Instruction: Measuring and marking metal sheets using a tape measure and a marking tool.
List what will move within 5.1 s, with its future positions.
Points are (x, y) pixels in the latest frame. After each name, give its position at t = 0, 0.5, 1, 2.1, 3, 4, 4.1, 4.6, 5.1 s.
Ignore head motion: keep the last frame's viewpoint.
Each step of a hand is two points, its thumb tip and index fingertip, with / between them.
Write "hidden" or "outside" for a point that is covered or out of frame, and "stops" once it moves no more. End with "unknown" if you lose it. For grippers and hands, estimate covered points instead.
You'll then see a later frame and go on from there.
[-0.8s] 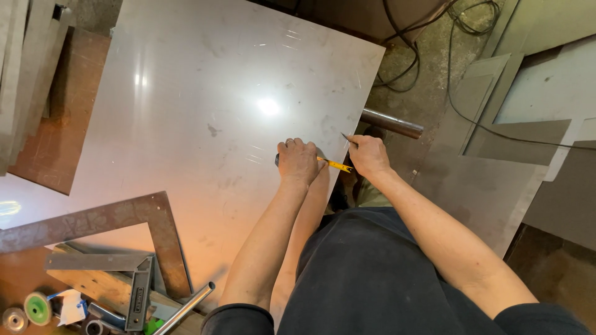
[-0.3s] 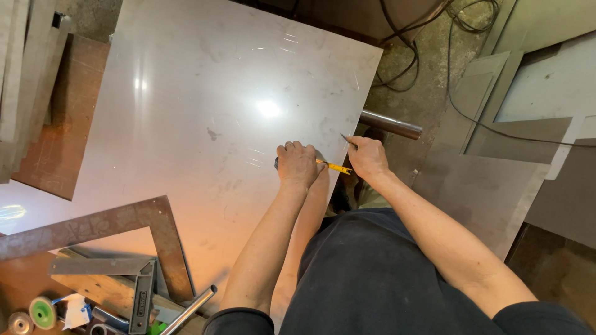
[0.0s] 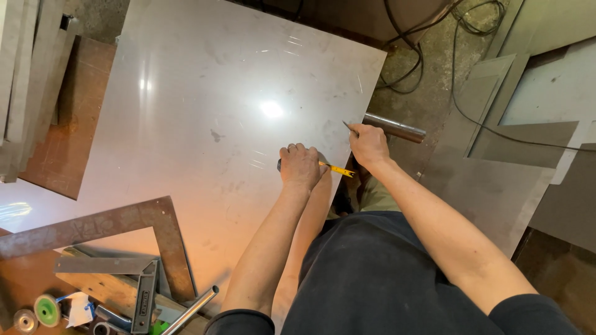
thin metal marking scriber: (350, 128) (351, 135) (351, 142) (351, 147) (351, 147) (351, 146) (352, 147) (351, 147) (396, 199)
right hand: (352, 132)/(349, 126) (353, 139)/(351, 133) (353, 147)/(351, 140) (353, 151)/(351, 145) (353, 151)/(351, 145) (353, 150)/(351, 145) (354, 151)/(351, 145) (354, 151)/(351, 145) (391, 209)/(405, 205)

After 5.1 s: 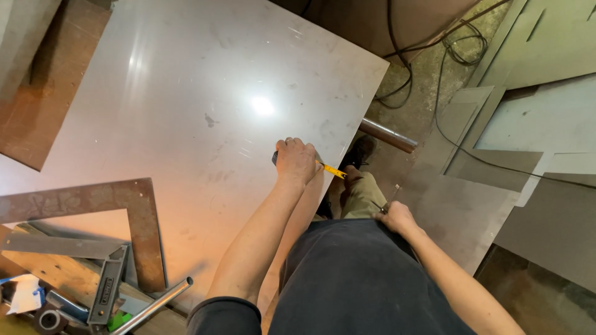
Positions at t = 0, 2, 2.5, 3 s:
tape measure with yellow blade: (320, 165) (338, 164) (289, 200) (220, 191)
thin metal marking scriber: (380, 207) hidden (424, 122) (404, 118)
left hand: (320, 168)/(303, 157) (331, 145)/(327, 148) (294, 209)/(292, 212) (225, 190)/(200, 179)

